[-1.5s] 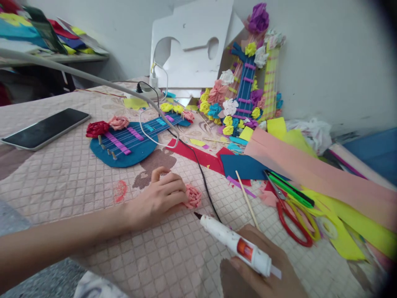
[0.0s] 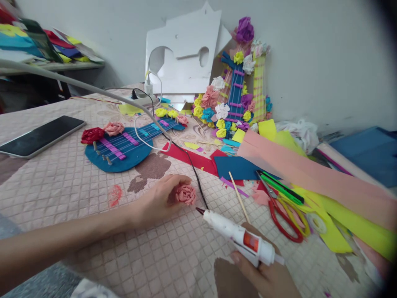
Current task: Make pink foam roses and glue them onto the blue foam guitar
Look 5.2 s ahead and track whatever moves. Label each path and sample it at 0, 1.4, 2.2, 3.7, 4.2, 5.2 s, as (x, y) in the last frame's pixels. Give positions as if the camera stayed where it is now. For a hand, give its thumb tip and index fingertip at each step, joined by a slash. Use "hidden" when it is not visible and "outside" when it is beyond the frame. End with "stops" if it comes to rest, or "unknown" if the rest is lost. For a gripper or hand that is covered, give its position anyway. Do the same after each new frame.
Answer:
pink foam rose: (185, 195) (193, 185) (197, 195) (193, 179) (183, 161) (183, 162)
white hot glue gun: (239, 237) (210, 133) stops
left hand: (184, 201)/(192, 185) (191, 194)/(198, 175) (194, 203)/(204, 185) (190, 185)/(196, 169) (182, 168)/(184, 149) (180, 170)/(185, 147)
right hand: (234, 249)/(239, 256) (218, 143)/(220, 136) (204, 208)/(202, 185) (212, 202)/(204, 210) (206, 207)/(201, 216) unknown

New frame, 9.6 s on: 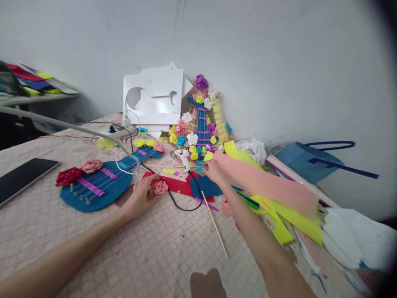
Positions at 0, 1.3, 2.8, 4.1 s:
small light blue foam piece: (202, 170) (189, 212) (188, 219) (191, 215)
left hand: (159, 194)/(159, 178) (187, 208)/(182, 209) (187, 213)/(185, 219) (180, 222)/(192, 214)
right hand: (202, 165)/(202, 162) (192, 215)/(195, 215) (197, 215)/(191, 216) (197, 216)/(198, 218)

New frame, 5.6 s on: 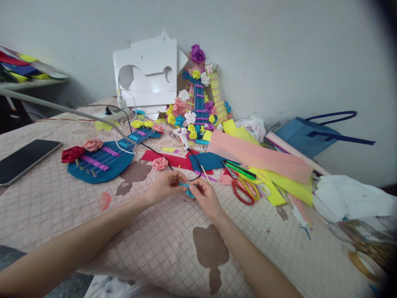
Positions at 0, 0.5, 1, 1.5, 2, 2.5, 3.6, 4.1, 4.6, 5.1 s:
small light blue foam piece: (189, 190) (191, 188) (189, 185) (189, 186) (189, 187) (188, 183) (203, 179) (200, 184) (197, 179) (198, 191)
red and yellow scissors: (240, 185) (240, 185) (240, 185) (240, 185) (240, 185) (240, 184) (234, 168) (222, 178) (223, 180) (213, 185)
left hand: (190, 189)/(187, 183) (189, 187)/(186, 183) (189, 187)/(184, 189) (189, 187)/(184, 188) (188, 191)/(185, 186) (186, 183)/(180, 185) (202, 181)/(195, 182) (202, 187)/(197, 183) (200, 183)/(196, 181) (202, 192)/(195, 189)
right hand: (190, 186)/(189, 189) (186, 191)/(187, 191) (188, 188)/(189, 189) (192, 184)/(191, 188) (193, 185)/(194, 188) (230, 175)/(233, 175) (219, 173)/(224, 172) (205, 182)/(215, 178) (210, 179)/(211, 183) (199, 188)/(205, 184)

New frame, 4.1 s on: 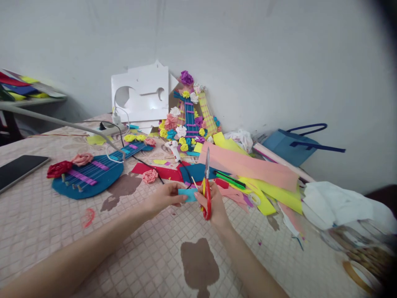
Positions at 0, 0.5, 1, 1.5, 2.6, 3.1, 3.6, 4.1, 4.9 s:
small light blue foam piece: (189, 195) (185, 189) (186, 202) (186, 204) (186, 202) (187, 203) (186, 201) (187, 203) (186, 198)
red and yellow scissors: (207, 187) (207, 189) (197, 194) (197, 193) (200, 192) (200, 192) (202, 191) (200, 191) (197, 194)
left hand: (190, 198)/(186, 194) (187, 194)/(185, 192) (190, 203)/(184, 201) (191, 208)/(186, 207) (190, 201)/(182, 205) (190, 202)/(183, 206) (190, 200)/(181, 204) (190, 201)/(182, 206) (189, 196)/(181, 202)
right hand: (193, 193)/(204, 188) (197, 189)/(199, 193) (187, 199)/(194, 194) (187, 199)/(196, 194) (191, 196)/(198, 194) (190, 197)/(199, 193) (192, 193)/(199, 192) (189, 196)/(199, 192) (186, 199)/(197, 194)

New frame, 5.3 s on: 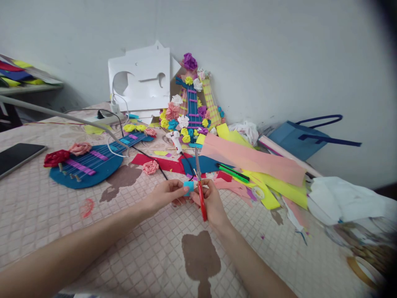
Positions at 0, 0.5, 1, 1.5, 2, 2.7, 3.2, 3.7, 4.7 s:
small light blue foam piece: (189, 188) (191, 194) (186, 187) (177, 169) (167, 160) stops
red and yellow scissors: (200, 187) (204, 185) (201, 186) (198, 189) (184, 204) stops
left hand: (192, 189)/(186, 195) (194, 198)/(185, 201) (189, 186)/(182, 192) (175, 170)/(174, 173) (166, 161)/(168, 161) stops
right hand: (188, 191)/(199, 186) (192, 189)/(202, 186) (189, 190)/(200, 187) (195, 187)/(191, 195) (194, 193)/(174, 210) (191, 194)/(175, 210) (193, 193)/(175, 209) (194, 193)/(174, 210) (190, 194)/(175, 208)

